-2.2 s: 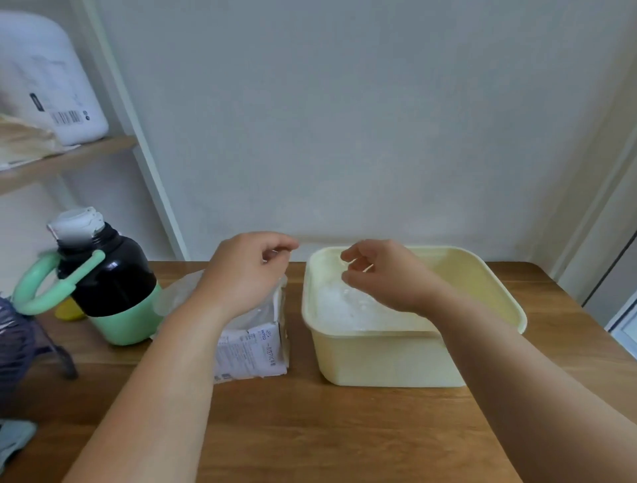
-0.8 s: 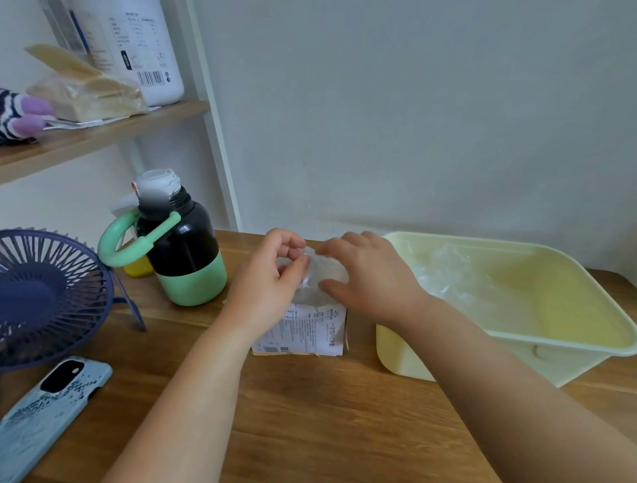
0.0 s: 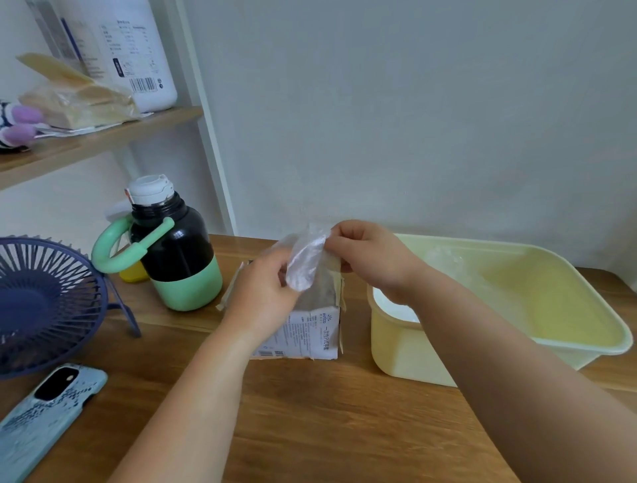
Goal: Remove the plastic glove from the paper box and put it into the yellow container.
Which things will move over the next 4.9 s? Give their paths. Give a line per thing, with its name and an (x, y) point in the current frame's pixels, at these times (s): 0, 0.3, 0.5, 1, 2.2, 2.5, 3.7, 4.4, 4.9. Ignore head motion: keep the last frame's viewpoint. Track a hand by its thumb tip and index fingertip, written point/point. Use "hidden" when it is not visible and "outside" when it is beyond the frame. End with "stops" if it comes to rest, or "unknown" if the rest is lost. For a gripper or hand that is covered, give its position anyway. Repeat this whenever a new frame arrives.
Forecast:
clear plastic glove: (307, 257) (310, 257) (287, 257) (284, 241) (379, 187) (386, 227) (445, 273) (474, 296) (453, 297)
left hand: (320, 264)/(319, 255) (289, 263)/(292, 271) (303, 238)/(314, 247) (301, 250)/(298, 243) (304, 274)/(307, 252) (387, 228)/(314, 161) (462, 252)/(470, 231) (473, 298)/(478, 287) (446, 311)/(448, 286)
right hand: (322, 244)/(326, 254) (328, 224)/(332, 238) (308, 242)/(320, 259) (311, 238)/(314, 262) (385, 197)/(392, 196) (408, 204)/(403, 213) (486, 289)/(464, 230) (489, 275)/(475, 249) (478, 325)/(464, 296)

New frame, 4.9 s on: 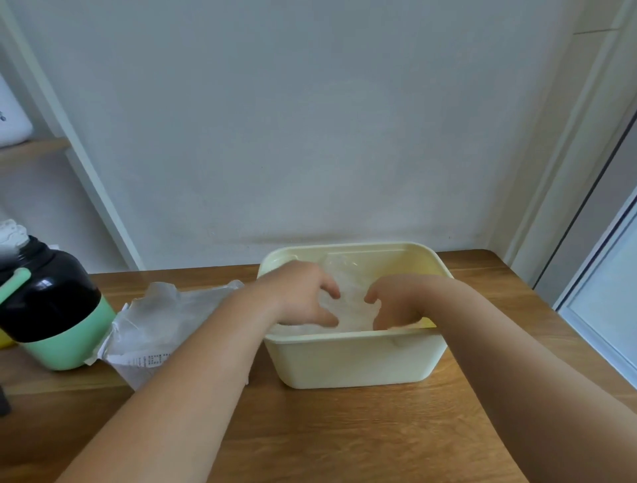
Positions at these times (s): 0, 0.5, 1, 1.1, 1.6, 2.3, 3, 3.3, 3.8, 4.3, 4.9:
clear plastic glove: hidden hidden (148, 320) (157, 298) (243, 284) (226, 258) (198, 272) (217, 275) (331, 290) (337, 294) (347, 293)
left hand: (339, 315)/(343, 289) (210, 298)/(195, 242) (170, 262)/(177, 255) (159, 252)/(168, 243) (213, 260)/(213, 255) (167, 223)/(180, 220) (168, 204)/(188, 206) (150, 200)/(202, 195) (330, 280)/(338, 264) (338, 334)/(351, 339) (337, 319)/(339, 303)
right hand: (371, 322)/(363, 295) (200, 315)/(205, 257) (193, 277)/(197, 244) (186, 279)/(193, 238) (275, 253)/(267, 243) (319, 212)/(327, 208) (200, 227)/(205, 249) (199, 228)/(194, 224) (371, 284)/(366, 280) (364, 273)/(339, 271) (387, 334)/(365, 301)

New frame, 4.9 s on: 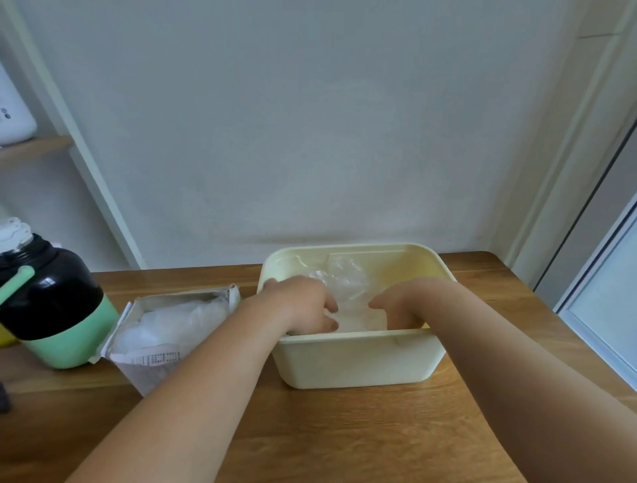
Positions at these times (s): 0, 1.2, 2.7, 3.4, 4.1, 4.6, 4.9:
white paper box: (159, 356) (159, 356) (159, 356) (205, 364) (221, 356) stops
clear plastic glove: hidden (210, 317) (189, 283) (205, 268) (209, 271) (173, 289) (100, 294)
left hand: (339, 319)/(341, 303) (204, 304)/(209, 304) (202, 298)/(196, 288) (211, 313)/(207, 305) (179, 238)/(188, 231) (104, 264)/(107, 246) outside
right hand: (388, 335)/(366, 302) (229, 297)/(212, 292) (199, 273)/(199, 286) (239, 217)/(230, 234) (201, 239)/(192, 261) (229, 257)/(217, 247) (186, 310)/(197, 316)

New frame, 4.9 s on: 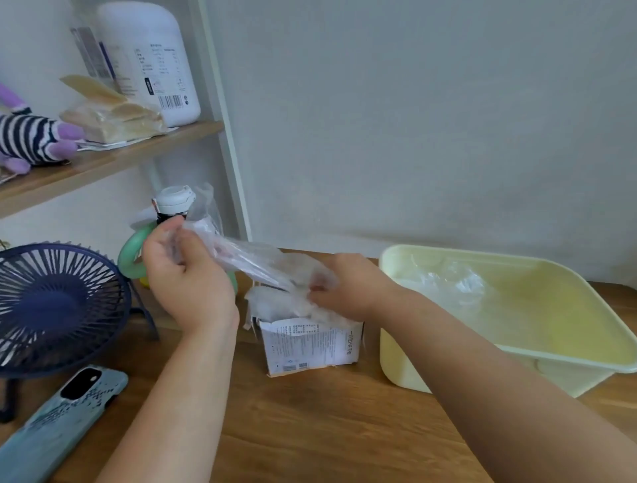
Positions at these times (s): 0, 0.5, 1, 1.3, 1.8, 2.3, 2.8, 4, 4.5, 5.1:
clear plastic glove: (254, 259) (267, 254) (360, 250) (418, 260) (413, 253) (454, 272) (449, 304) hidden hidden hidden
clear plastic glove: hidden hidden hidden hidden hidden hidden hidden (334, 295) (351, 248) (391, 247)
left hand: (177, 230)/(175, 214) (210, 207)/(216, 201) (335, 152)/(351, 140) (441, 196)/(430, 204) (436, 200)/(442, 209) (489, 236)/(463, 214) (437, 312)/(448, 310) (324, 270)/(332, 259) (333, 277)/(336, 275) (374, 205)/(379, 214)
right hand: (312, 287)/(324, 294) (304, 267)/(299, 253) (381, 191)/(397, 192) (464, 193)/(437, 165) (481, 178)/(528, 125) (489, 245)/(492, 248) (515, 289)/(522, 259) (327, 269)/(355, 286) (369, 216)/(368, 223) (442, 196)/(426, 199)

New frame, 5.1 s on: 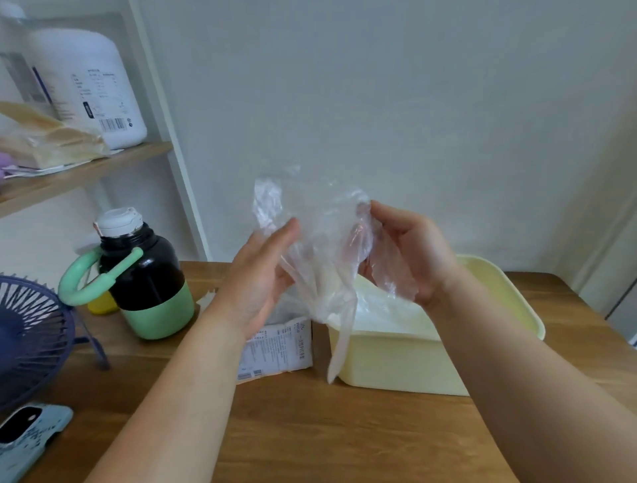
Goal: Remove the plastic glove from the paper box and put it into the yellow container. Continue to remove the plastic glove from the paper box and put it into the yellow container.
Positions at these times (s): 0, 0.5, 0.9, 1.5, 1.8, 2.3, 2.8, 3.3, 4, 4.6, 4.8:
clear plastic glove: (323, 254) (346, 261) (404, 288) (409, 298) (401, 303) hidden hidden hidden hidden hidden hidden
clear plastic glove: hidden hidden hidden hidden hidden hidden (279, 298) (325, 270) (358, 214) (361, 258) (374, 268)
left hand: (303, 216)/(316, 224) (359, 209)/(356, 195) (405, 279)/(411, 261) (398, 300)/(382, 320) (397, 331)/(395, 325) (316, 244)/(332, 236) (262, 276)/(268, 265) (319, 241)/(272, 195) (331, 222)/(335, 228) (297, 189)/(350, 218) (385, 241)/(353, 228)
right hand: (363, 205)/(346, 209) (379, 174)/(354, 205) (438, 292)/(438, 291) (449, 269)/(433, 252) (432, 348)/(414, 323) (362, 255)/(350, 249) (281, 265)/(278, 276) (327, 210)/(317, 227) (407, 190)/(359, 221) (373, 265)/(379, 235) (396, 270)/(403, 244)

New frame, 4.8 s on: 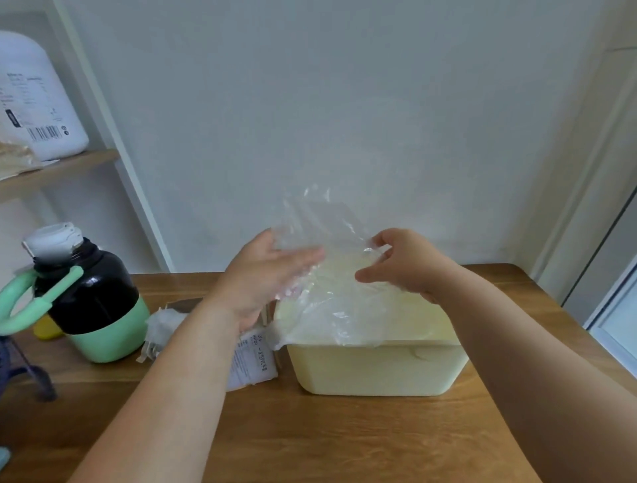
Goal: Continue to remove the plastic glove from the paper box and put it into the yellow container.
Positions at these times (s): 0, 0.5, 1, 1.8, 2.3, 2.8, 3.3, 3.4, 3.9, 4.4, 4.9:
white paper box: (249, 359) (249, 359) (249, 359) (249, 359) (249, 359) (215, 360) (217, 367) (213, 369) (202, 372) (207, 369) (210, 371)
clear plastic glove: (326, 274) (335, 295) (336, 296) (361, 309) (347, 313) hidden hidden hidden hidden hidden hidden
left hand: (333, 246)/(307, 233) (300, 238)/(314, 240) (278, 239)/(290, 239) (345, 343)/(362, 313) (339, 285)/(341, 277) (229, 318)/(227, 328) (228, 334)/(225, 325) (217, 327)/(225, 328) (199, 292)/(205, 291) (183, 314)/(196, 295) (220, 305)/(211, 310)
right hand: (352, 273)/(360, 246) (350, 282)/(358, 277) (370, 273)/(379, 256) (376, 308)/(366, 278) (373, 296)/(365, 277) (244, 292)/(229, 289) (245, 309)/(226, 298) (247, 312)/(225, 296) (217, 322)/(235, 327) (229, 317)/(247, 323) (225, 288)/(224, 291)

